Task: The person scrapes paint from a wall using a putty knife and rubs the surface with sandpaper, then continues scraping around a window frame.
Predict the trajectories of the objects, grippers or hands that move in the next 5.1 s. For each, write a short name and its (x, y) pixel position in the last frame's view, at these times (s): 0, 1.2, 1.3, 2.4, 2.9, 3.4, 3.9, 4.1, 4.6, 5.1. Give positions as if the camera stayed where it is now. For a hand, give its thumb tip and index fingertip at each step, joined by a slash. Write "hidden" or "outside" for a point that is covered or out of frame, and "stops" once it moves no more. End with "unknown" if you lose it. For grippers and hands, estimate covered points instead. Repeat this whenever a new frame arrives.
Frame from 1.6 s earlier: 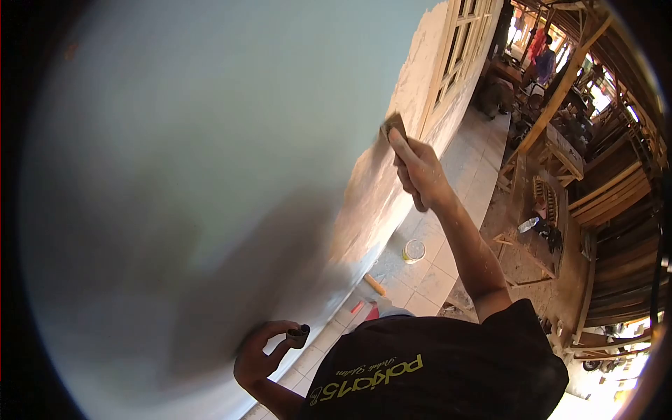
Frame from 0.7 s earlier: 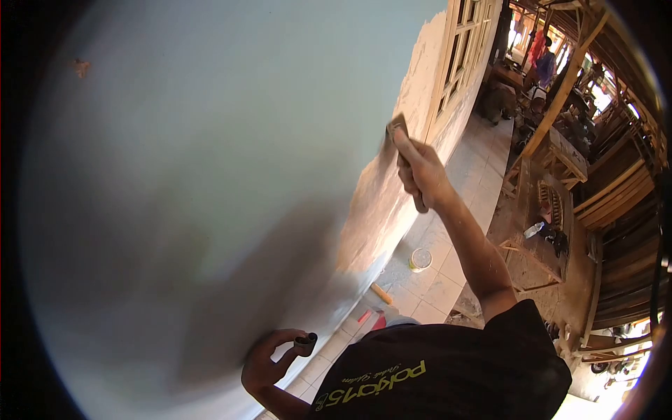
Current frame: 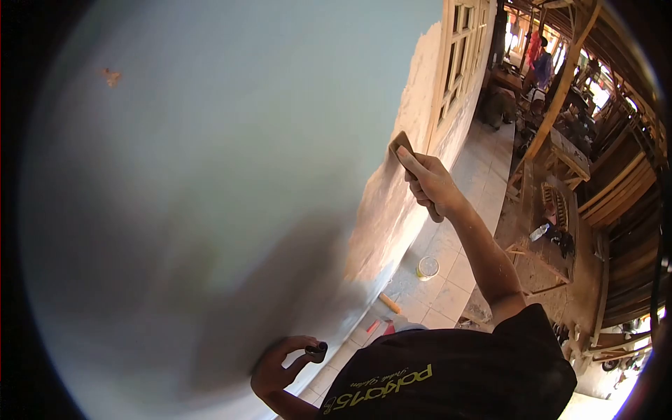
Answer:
metal putty knife: (413, 168) (398, 208) (398, 198) (388, 210) (382, 217) (389, 203) (392, 196) (389, 204) stops
folded sandpaper: (316, 352) (301, 362) (299, 367) (305, 370) stops
left hand: (313, 359)/(313, 343) (299, 366)/(293, 353) (295, 372)/(290, 358) (301, 375)/(303, 362) stops
right hand: (401, 150)/(411, 175) (402, 225)/(404, 203) (400, 220)/(401, 197) (391, 233)/(392, 208) (391, 237)/(389, 219) (394, 231)/(393, 212) (397, 220)/(396, 200) (396, 225)/(394, 205) stops

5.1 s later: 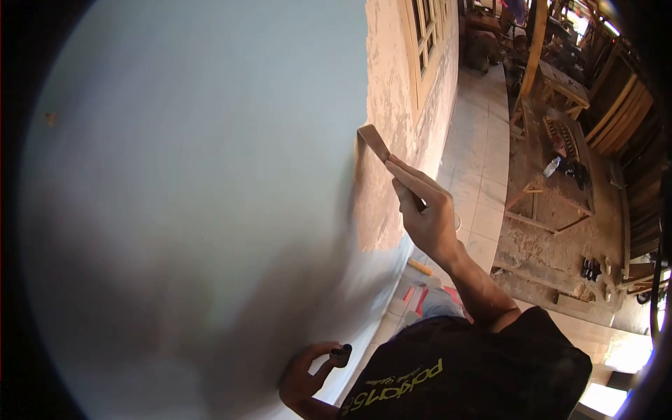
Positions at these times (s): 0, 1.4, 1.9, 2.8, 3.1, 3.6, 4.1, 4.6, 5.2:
metal putty knife: (386, 160) (387, 151) (387, 154) (385, 152) (398, 168) (394, 155) (388, 158) stops
right hand: (397, 185)/(391, 165) (399, 175)/(392, 155) (398, 174)/(391, 156) (395, 176)/(390, 158) (407, 173)/(389, 166) (403, 179)/(401, 154) (400, 190)/(392, 164) (399, 189)/(389, 167) (402, 185)/(393, 161)

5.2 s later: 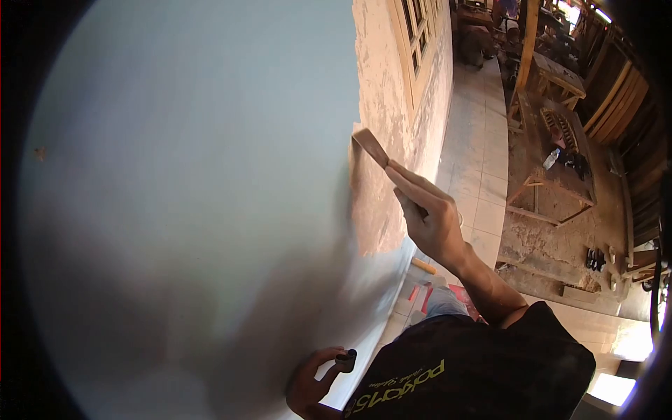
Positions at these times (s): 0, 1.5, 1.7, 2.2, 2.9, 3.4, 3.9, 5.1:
metal putty knife: (385, 164) (381, 153) (382, 159) (380, 119) (379, 182) (382, 162) (383, 126) (394, 114)
folded sandpaper: (345, 360) hidden (344, 360) (343, 360) (345, 360) (344, 360) (345, 360) (255, 374)
right hand: (403, 190)/(393, 167) (396, 177)/(386, 159) (398, 182)/(389, 164) (394, 149)/(386, 128) (391, 197)/(383, 181) (397, 178)/(388, 161) (396, 154)/(391, 132) (413, 143)/(403, 120)

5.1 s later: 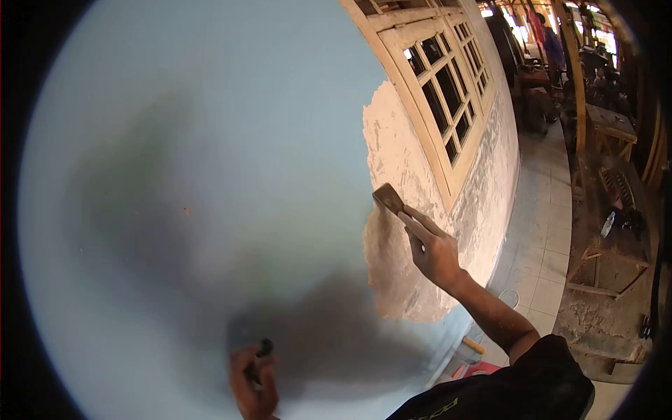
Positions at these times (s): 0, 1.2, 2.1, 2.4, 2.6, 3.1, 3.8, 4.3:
metal putty knife: (399, 209) (392, 123) (391, 115) (390, 112) (395, 123) (393, 110) (397, 113) (397, 99)
folded sandpaper: (260, 355) (174, 188) stops
left hand: (264, 367)/(247, 348) (172, 205)/(168, 186) (171, 206)/(168, 185) unknown
right hand: (415, 231)/(404, 213) (409, 142)/(399, 131) (407, 133)/(398, 120) (406, 131)/(397, 120) (411, 138)/(402, 127) (410, 123)/(400, 113) (410, 122)/(402, 111) (412, 111)/(406, 102)

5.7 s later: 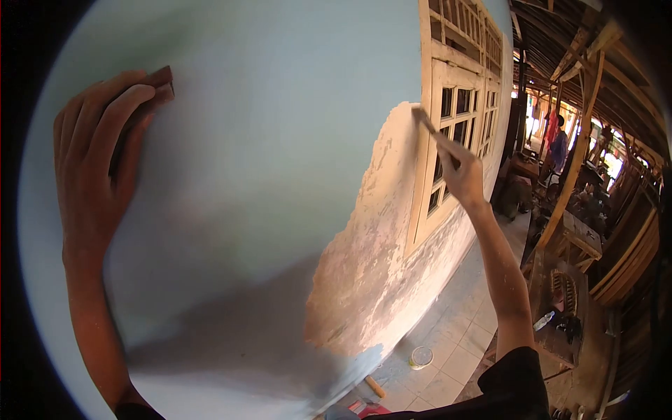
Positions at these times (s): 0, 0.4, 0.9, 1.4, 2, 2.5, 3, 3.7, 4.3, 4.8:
metal putty knife: (430, 128) (434, 125) (429, 135) (426, 132) (429, 107) (422, 135) (425, 140) (417, 146) (413, 144) (407, 151)
left hand: (133, 121)/(144, 93) (133, 119)/(143, 90) (134, 119)/(144, 90) (136, 119)/(147, 90) (137, 120)/(146, 91) (138, 120)/(153, 89) (141, 108)/(161, 80) (132, 115)/(148, 85) (136, 114)/(152, 83) (133, 118)/(148, 87)
right hand: (441, 145)/(439, 133) (444, 140)/(442, 129) (439, 151)/(436, 139) (438, 149)/(436, 139) (439, 128)/(438, 115) (432, 156)/(429, 141) (432, 158)/(431, 146) (426, 166)/(423, 151) (422, 168)/(418, 153) (420, 173)/(415, 159)

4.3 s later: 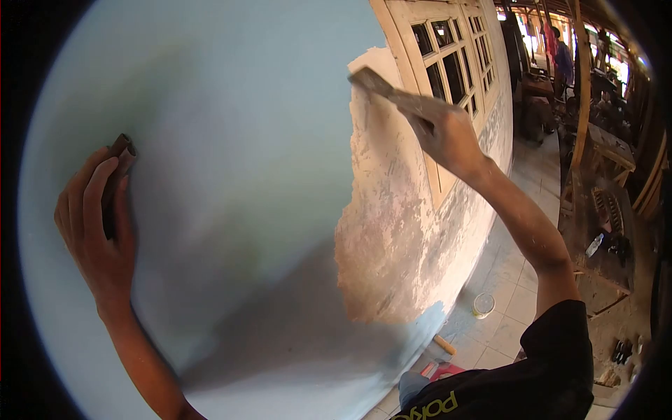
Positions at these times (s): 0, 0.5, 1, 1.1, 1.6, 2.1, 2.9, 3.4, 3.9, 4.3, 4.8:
metal putty knife: (388, 92) (384, 102) (386, 121) (384, 112) (369, 91) (384, 111) (383, 103) (374, 88) (384, 125) (383, 134) (384, 149)
left hand: (111, 182)/(109, 155) (112, 185)/(109, 159) (114, 187)/(112, 160) (115, 185)/(111, 160) (114, 189)/(109, 166) stops
right hand: (408, 114)/(397, 100) (406, 120)/(394, 107) (406, 138)/(394, 126) (401, 132)/(391, 119) (393, 111)/(380, 95) (405, 126)/(392, 114) (402, 116)/(390, 103) (394, 107)/(382, 92) (405, 145)/(391, 130) (402, 153)/(389, 139) (404, 168)/(391, 152)

